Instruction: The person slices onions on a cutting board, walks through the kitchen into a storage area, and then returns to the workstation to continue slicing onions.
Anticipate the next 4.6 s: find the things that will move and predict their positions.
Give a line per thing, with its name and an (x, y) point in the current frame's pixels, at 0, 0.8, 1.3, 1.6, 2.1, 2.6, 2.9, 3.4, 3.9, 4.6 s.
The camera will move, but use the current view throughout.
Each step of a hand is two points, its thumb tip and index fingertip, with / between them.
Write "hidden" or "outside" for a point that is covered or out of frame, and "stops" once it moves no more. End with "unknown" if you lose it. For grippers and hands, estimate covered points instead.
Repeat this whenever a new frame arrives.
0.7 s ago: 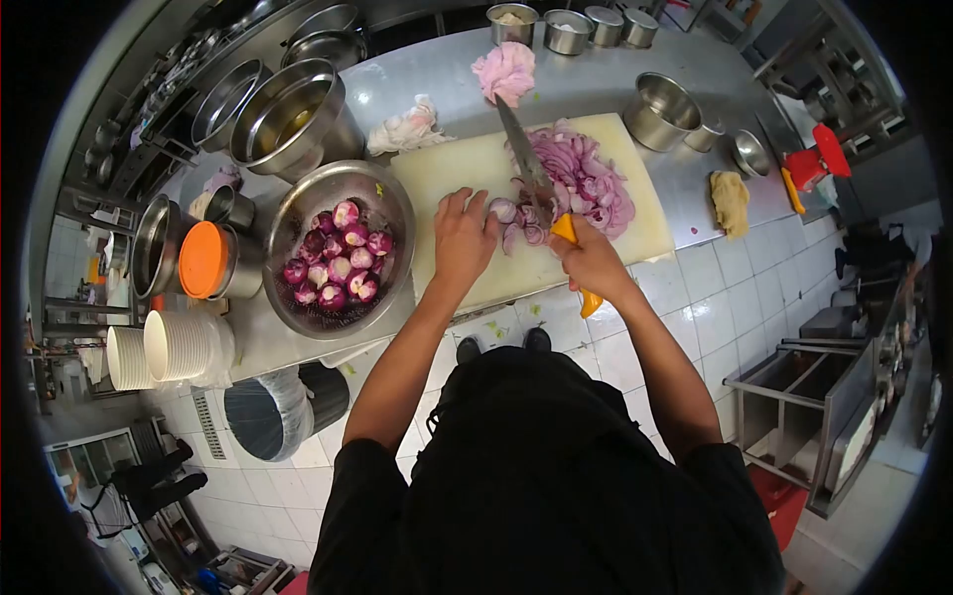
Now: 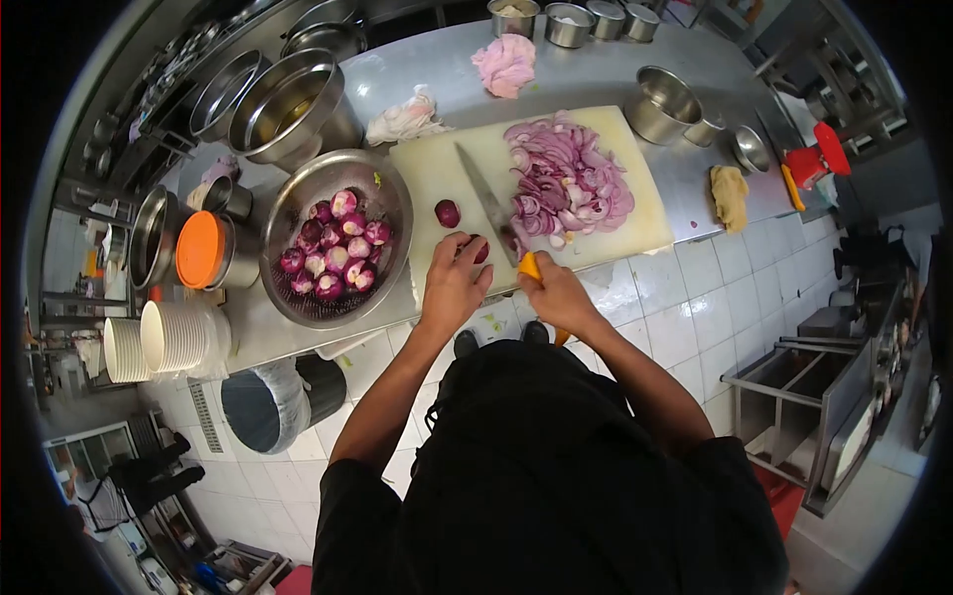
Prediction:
chef's knife with orange handle: (506, 238) (506, 211) (507, 212) (502, 210) (504, 219) (503, 225) (497, 211) (515, 217) (514, 234) (514, 226)
peeled red onion half: (475, 248) (494, 224) (488, 225) (489, 225) (487, 226) (485, 226) (487, 224) (484, 225) (493, 230) (494, 229)
left hand: (484, 270)/(484, 248) (489, 229)/(488, 221) (486, 228)/(485, 222) (486, 228)/(485, 222) (484, 228)/(485, 222) (484, 228)/(484, 222) (483, 228)/(484, 223) (485, 228)/(485, 222) (491, 222)/(492, 221) (491, 223)/(491, 221)
right hand: (524, 275)/(535, 262) (519, 249)/(530, 237) (521, 247)/(528, 235) (518, 251)/(527, 238) (516, 256)/(527, 241) (517, 260)/(527, 246) (510, 248)/(521, 231) (529, 248)/(540, 230) (528, 272)/(537, 255) (527, 258)/(536, 247)

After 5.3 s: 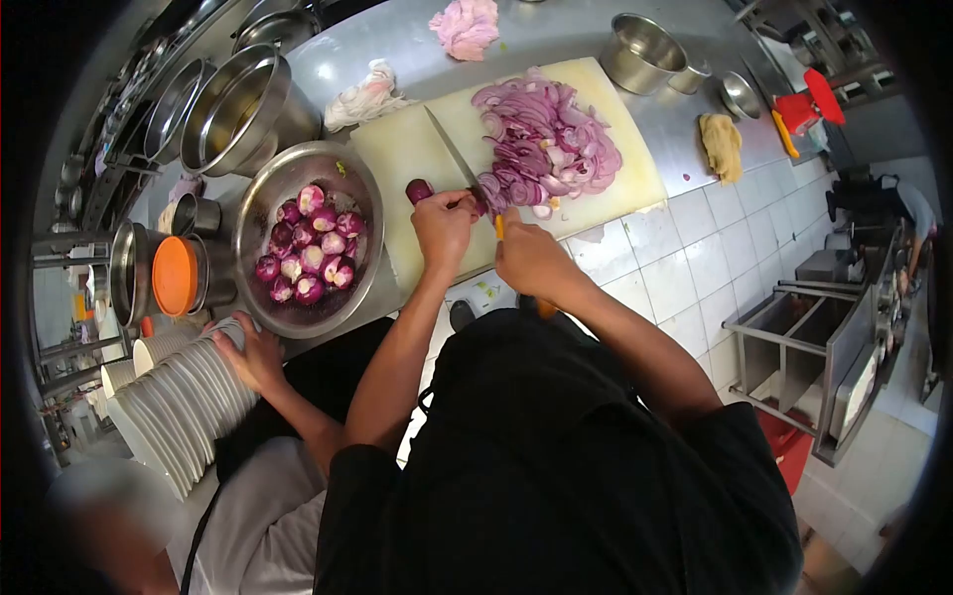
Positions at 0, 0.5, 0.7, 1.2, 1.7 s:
chef's knife with orange handle: (488, 208) (498, 185) (507, 187) (506, 192) (506, 184)
right hand: (504, 253)/(512, 233) (520, 221)/(522, 203) (531, 223)/(531, 202) (530, 234)/(532, 211) (527, 225)/(528, 206)

